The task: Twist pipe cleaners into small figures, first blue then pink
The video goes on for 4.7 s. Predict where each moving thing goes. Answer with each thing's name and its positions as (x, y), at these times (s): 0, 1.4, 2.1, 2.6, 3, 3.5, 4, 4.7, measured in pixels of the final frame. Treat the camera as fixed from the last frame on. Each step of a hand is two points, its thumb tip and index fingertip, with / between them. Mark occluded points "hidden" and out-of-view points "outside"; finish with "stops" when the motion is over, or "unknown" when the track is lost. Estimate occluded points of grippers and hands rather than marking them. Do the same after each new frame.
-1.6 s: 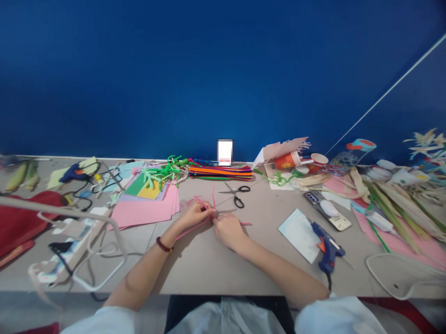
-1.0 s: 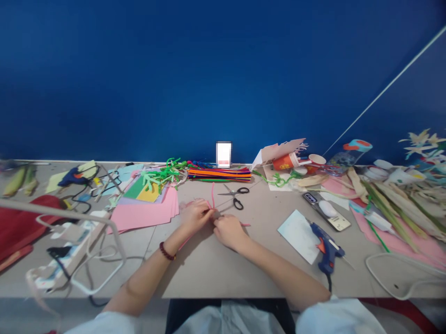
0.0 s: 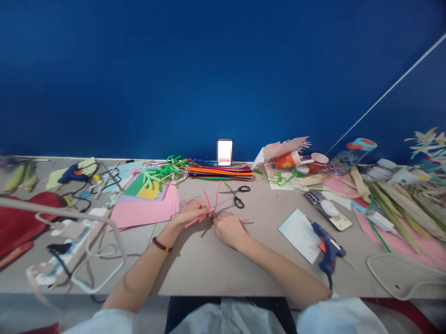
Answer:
pink pipe cleaner figure: (211, 212) (212, 217) (217, 214) (222, 215) (222, 215) (220, 220) stops
left hand: (213, 209)/(208, 218) (212, 214)/(215, 211) (219, 212)/(220, 211) (218, 211)/(221, 205) (217, 208)/(220, 208) (219, 210)/(220, 210) (218, 207)/(218, 207) (220, 209)/(221, 205)
right hand: (216, 227)/(214, 223) (218, 223)/(212, 212) (220, 208)/(221, 207) unknown

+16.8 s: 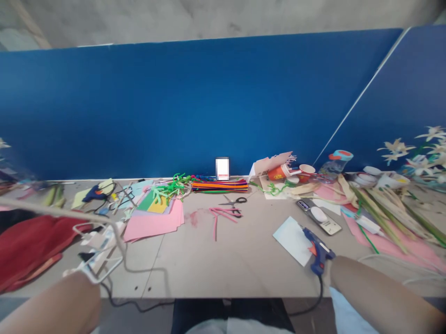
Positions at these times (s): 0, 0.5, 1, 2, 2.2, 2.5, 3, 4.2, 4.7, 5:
pink pipe cleaner figure: (220, 214) (220, 214) (222, 212) (219, 218) (224, 219) stops

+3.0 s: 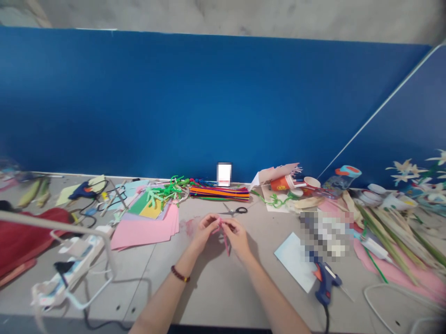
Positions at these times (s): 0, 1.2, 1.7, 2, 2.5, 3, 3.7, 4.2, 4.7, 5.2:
right hand: (223, 224)/(220, 222) (226, 222)/(226, 226) (228, 220)/(227, 217) (227, 221)/(224, 221) (225, 223)/(223, 220) (224, 224)/(223, 222) (224, 224)/(224, 222) (231, 218)/(230, 217) (230, 219)/(227, 217) (232, 218)/(231, 216)

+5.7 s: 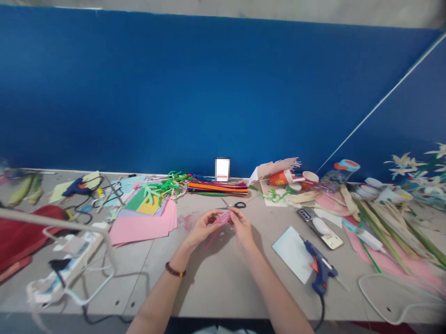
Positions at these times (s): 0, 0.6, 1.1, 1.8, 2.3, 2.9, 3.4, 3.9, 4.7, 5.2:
pink pipe cleaner figure: (222, 219) (223, 222) (221, 233) (222, 225) (221, 234) (224, 237) (228, 235) (232, 228) (221, 230) (222, 226)
left hand: (223, 224)/(223, 214) (219, 221)/(220, 213) (223, 228)/(225, 228) (223, 223)/(226, 223) (226, 224)/(226, 227) (229, 227)/(224, 233) (230, 235)/(225, 242) (225, 227)/(225, 232) (222, 220)/(220, 226) (220, 219)/(220, 220)
right hand: (231, 213)/(229, 209) (234, 211)/(233, 207) (229, 214)/(227, 211) (224, 218)/(222, 215) (226, 216)/(224, 222) (228, 215)/(226, 216) (233, 213)/(232, 213) (239, 209)/(237, 210) (224, 221)/(225, 219) (223, 221)/(225, 220)

